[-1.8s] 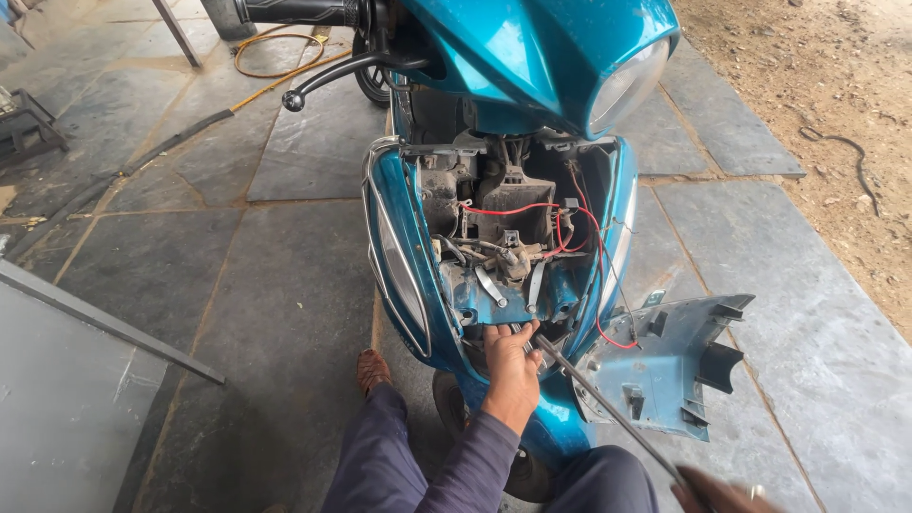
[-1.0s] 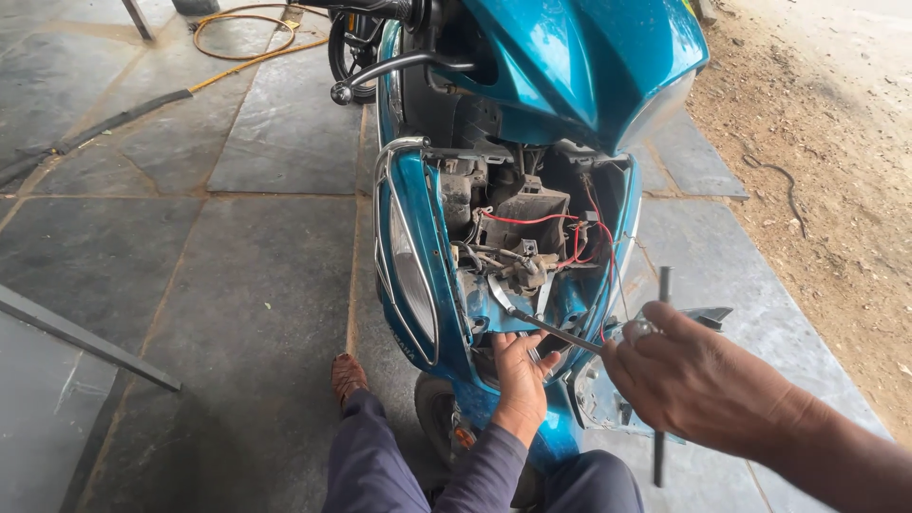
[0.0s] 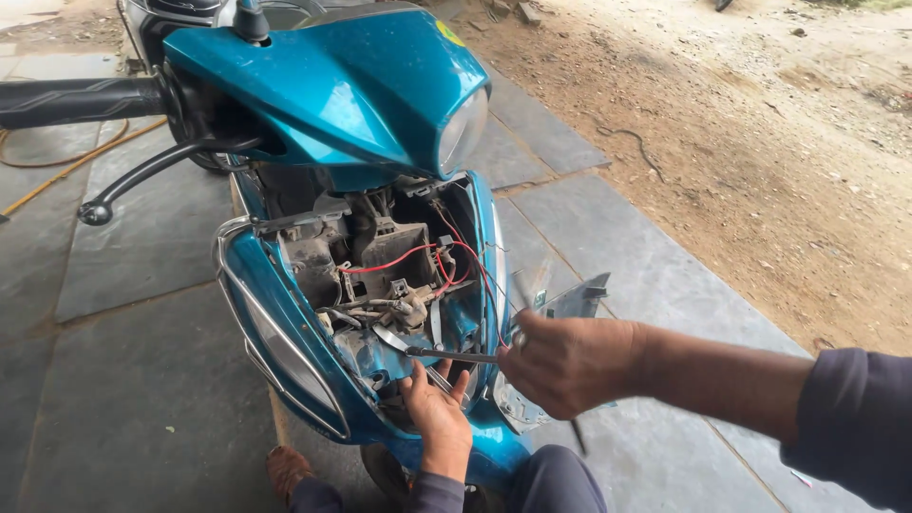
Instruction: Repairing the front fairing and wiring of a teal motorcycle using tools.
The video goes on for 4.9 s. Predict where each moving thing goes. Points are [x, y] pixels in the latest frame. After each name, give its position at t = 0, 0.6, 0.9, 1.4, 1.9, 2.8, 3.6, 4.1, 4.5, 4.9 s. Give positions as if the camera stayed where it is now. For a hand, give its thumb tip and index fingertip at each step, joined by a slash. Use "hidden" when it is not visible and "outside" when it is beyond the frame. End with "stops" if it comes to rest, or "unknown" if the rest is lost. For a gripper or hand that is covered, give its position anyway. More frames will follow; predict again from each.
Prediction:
metal T-handle socket wrench: [482, 359] [466, 351] [455, 361] [423, 321] [418, 316] [442, 332] [427, 325] [444, 331] [457, 349] [434, 322]
left hand: [417, 361]/[412, 352] [443, 360]/[418, 346] [443, 360]/[421, 350] [447, 362]/[420, 342] [451, 366]/[419, 342] [436, 352]/[421, 342] [456, 366]/[424, 341] stops
right hand: [527, 374]/[514, 353] [516, 360]/[516, 355] [508, 360]/[480, 346] [437, 334]/[436, 323] [430, 305]/[450, 303] [482, 327]/[451, 322] [446, 312]/[463, 309] [459, 334]/[480, 323] [514, 356]/[486, 339] [458, 311]/[466, 303]

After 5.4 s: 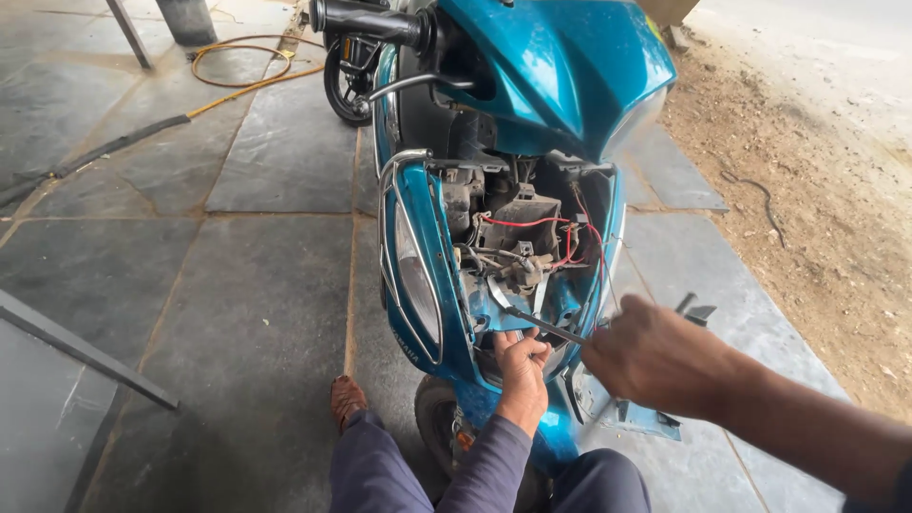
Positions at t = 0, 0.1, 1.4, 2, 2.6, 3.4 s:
metal T-handle socket wrench: [573, 338] [578, 341] [548, 270] [561, 300] [556, 259] [570, 250]
right hand: [610, 364]/[623, 362] [613, 367]/[616, 355] [561, 254]/[588, 261] [589, 319]/[601, 313] [558, 261]/[584, 248] [555, 237]/[586, 242]

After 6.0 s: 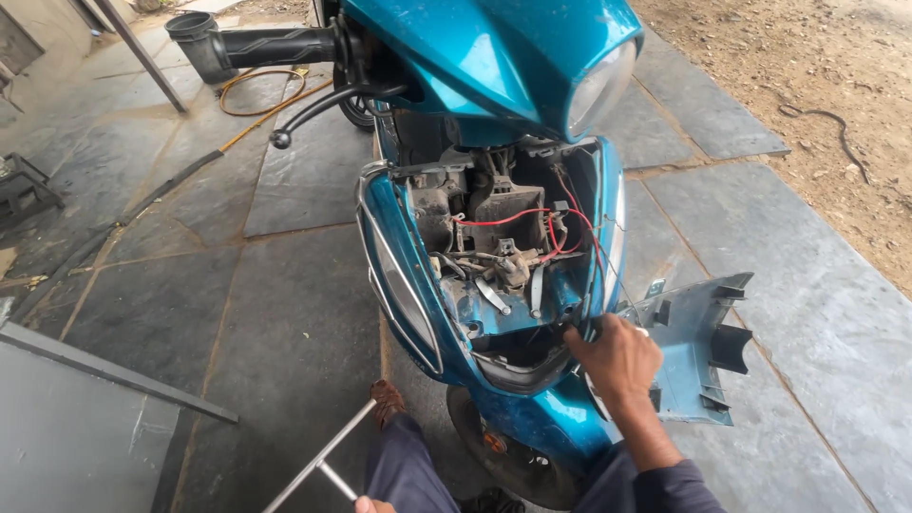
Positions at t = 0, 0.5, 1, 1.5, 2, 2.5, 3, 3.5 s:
metal T-handle socket wrench: hidden [401, 474] [397, 479] [398, 472] [415, 410] [413, 407] [400, 406] [405, 412]
right hand: [566, 331]/[595, 335] [535, 373]/[556, 381] [521, 358]/[531, 376] [509, 368]/[514, 385] [371, 239]/[398, 237] [373, 236]/[400, 244] [383, 240]/[404, 246] [382, 236]/[400, 240]

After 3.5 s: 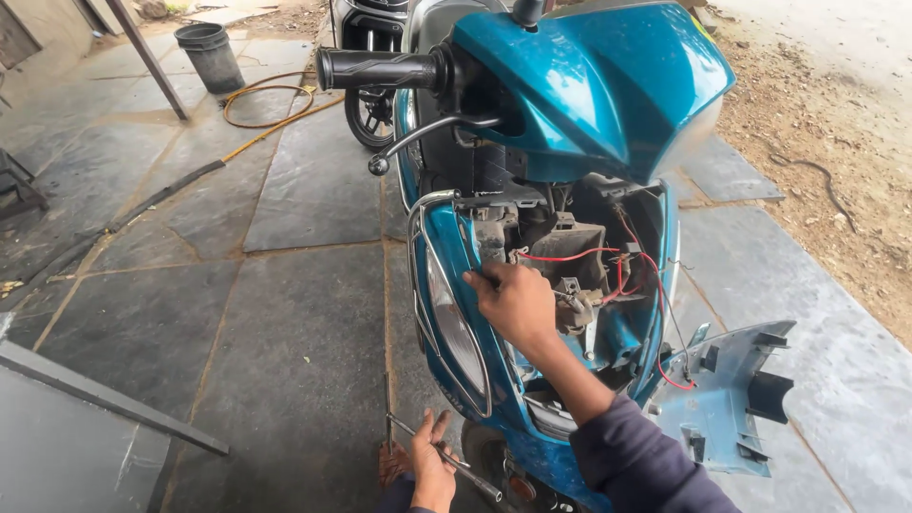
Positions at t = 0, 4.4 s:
metal T-handle socket wrench: [445, 456] [377, 132]
left hand: [427, 410]/[437, 416] [365, 135]/[354, 130]
right hand: [468, 275]/[481, 280] [302, 163]/[308, 182]

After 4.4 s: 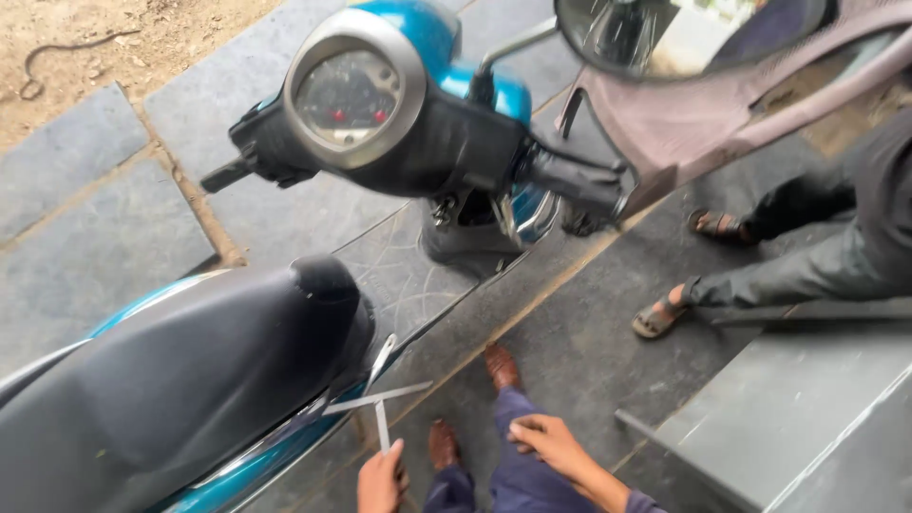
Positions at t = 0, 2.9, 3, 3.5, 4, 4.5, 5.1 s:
metal T-handle socket wrench: [383, 435] outside outside hidden hidden hidden hidden
yellow screwdriver with green handle: hidden outside outside outside [518, 396] [518, 381] [518, 368]
left hand: [397, 444]/[397, 463] [316, 510]/[311, 493] outside/[300, 500] [393, 478]/[391, 471] [551, 354]/[551, 330] [543, 336]/[543, 316] [524, 362]/[520, 361]
right hand: [515, 426]/[511, 425] outside outside outside [507, 424]/[502, 407] [514, 405]/[504, 391] [511, 402]/[501, 392]

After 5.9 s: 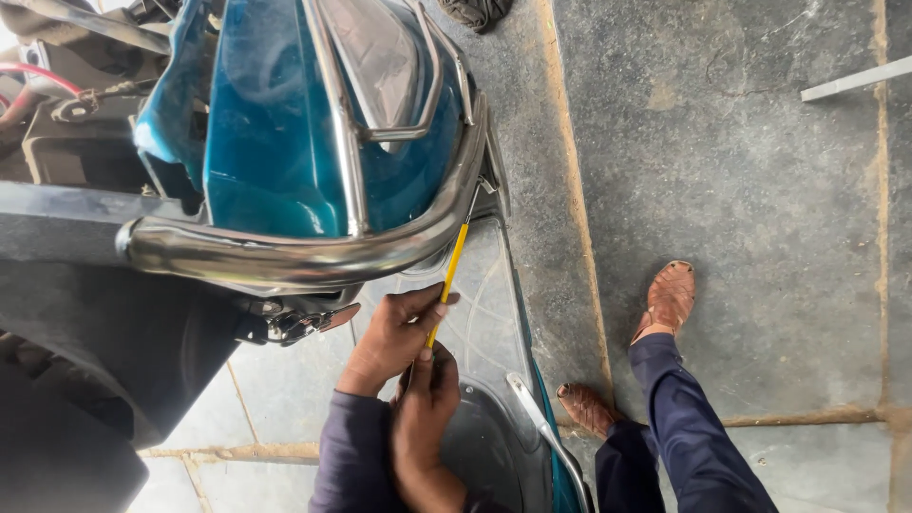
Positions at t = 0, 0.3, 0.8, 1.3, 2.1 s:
yellow screwdriver with green handle: [443, 299] [439, 302] [431, 283] [416, 322] [375, 350]
left hand: [444, 307]/[452, 295] [436, 313]/[447, 311] [436, 303]/[443, 315] [423, 334]/[433, 336] [428, 385]/[398, 403]
right hand: [428, 352]/[416, 347] [440, 342]/[420, 351] [460, 332]/[446, 350] [427, 363]/[415, 373] [421, 400]/[398, 413]

